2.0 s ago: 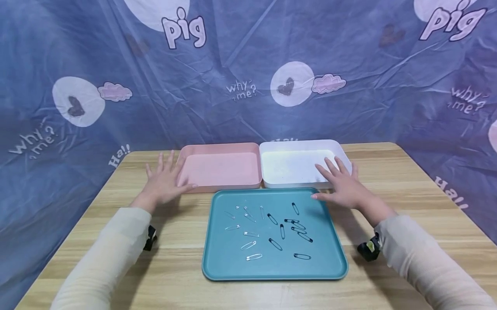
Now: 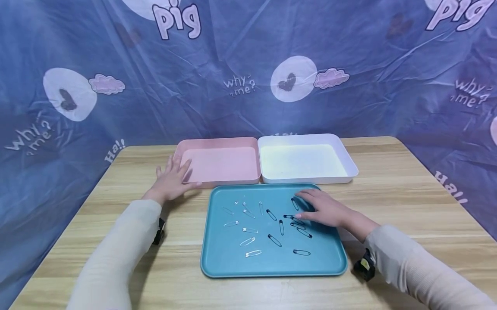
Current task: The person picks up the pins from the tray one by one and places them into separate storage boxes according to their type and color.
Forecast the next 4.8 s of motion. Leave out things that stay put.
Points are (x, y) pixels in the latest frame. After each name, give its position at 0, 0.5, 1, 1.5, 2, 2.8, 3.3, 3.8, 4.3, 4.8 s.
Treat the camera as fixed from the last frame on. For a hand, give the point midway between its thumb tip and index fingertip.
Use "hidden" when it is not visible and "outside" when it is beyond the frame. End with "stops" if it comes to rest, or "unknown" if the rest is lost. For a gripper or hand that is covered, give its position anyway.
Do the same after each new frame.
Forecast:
black safety pin: (295, 204) (295, 204) (295, 204) (295, 202) (296, 201) (294, 201) (294, 200) (293, 190) (285, 183) (276, 174)
right hand: (301, 205) (300, 206) (302, 206) (303, 205) (306, 203) (306, 202) (306, 201) (306, 193) (297, 186) (287, 176)

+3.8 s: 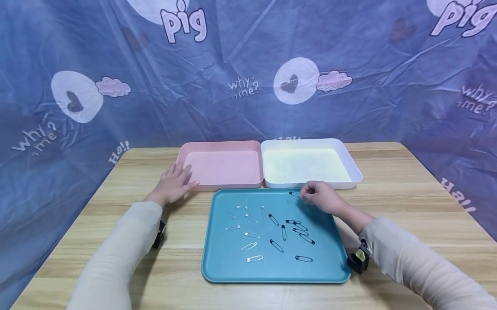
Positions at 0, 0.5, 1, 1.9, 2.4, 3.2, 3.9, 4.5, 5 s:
black safety pin: (296, 195) (288, 187) (279, 178) (267, 169) (255, 168) (242, 166) (232, 168) (230, 175) (230, 175)
right hand: (309, 198) (300, 190) (289, 180) (275, 171) (264, 169) (250, 165) (239, 167) (236, 171) (239, 173)

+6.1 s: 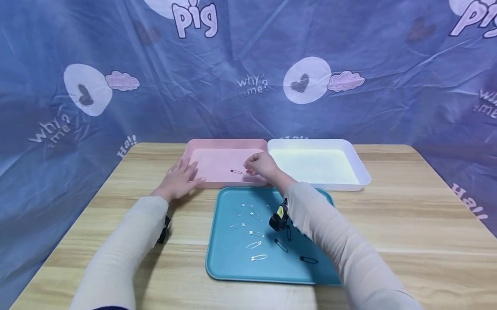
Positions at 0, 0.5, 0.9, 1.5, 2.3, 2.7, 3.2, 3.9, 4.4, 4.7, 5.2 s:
right hand: (249, 165) (251, 170) (255, 176) (266, 182) (290, 195) (301, 204) (309, 213) (315, 224) (315, 228) stops

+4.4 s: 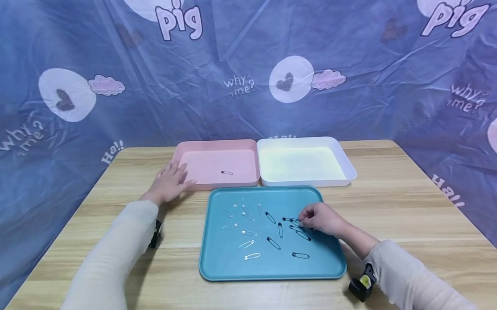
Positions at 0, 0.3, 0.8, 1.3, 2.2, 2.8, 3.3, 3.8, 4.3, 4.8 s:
black safety pin: (290, 220) (290, 220) (290, 220) (291, 217) (286, 209) (268, 191) (258, 183) (250, 173) (241, 167) (235, 171)
right hand: (305, 224) (305, 227) (305, 226) (306, 220) (296, 208) (277, 189) (266, 180) (258, 171) (249, 167) (242, 168)

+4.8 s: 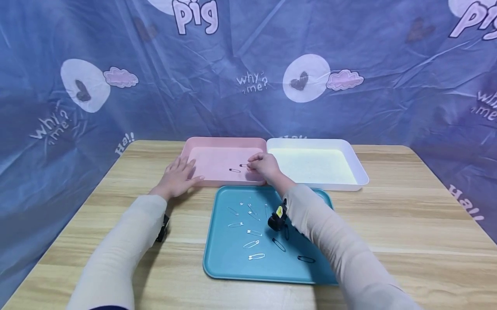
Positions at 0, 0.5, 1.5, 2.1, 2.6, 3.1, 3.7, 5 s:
right hand: (252, 163) (246, 165) (245, 166) (244, 164) (255, 164) (263, 172) (273, 187) (305, 211)

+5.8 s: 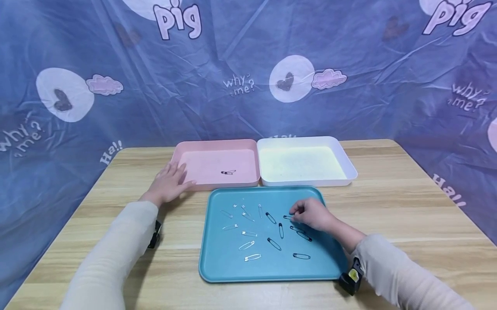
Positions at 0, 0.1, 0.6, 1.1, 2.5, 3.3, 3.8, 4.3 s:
black safety pin: (290, 218) (290, 218) (290, 219) (285, 214) (249, 172) (236, 166) (232, 165) (230, 168)
right hand: (297, 219) (297, 219) (297, 220) (293, 214) (257, 174) (243, 166) (238, 166) (236, 168)

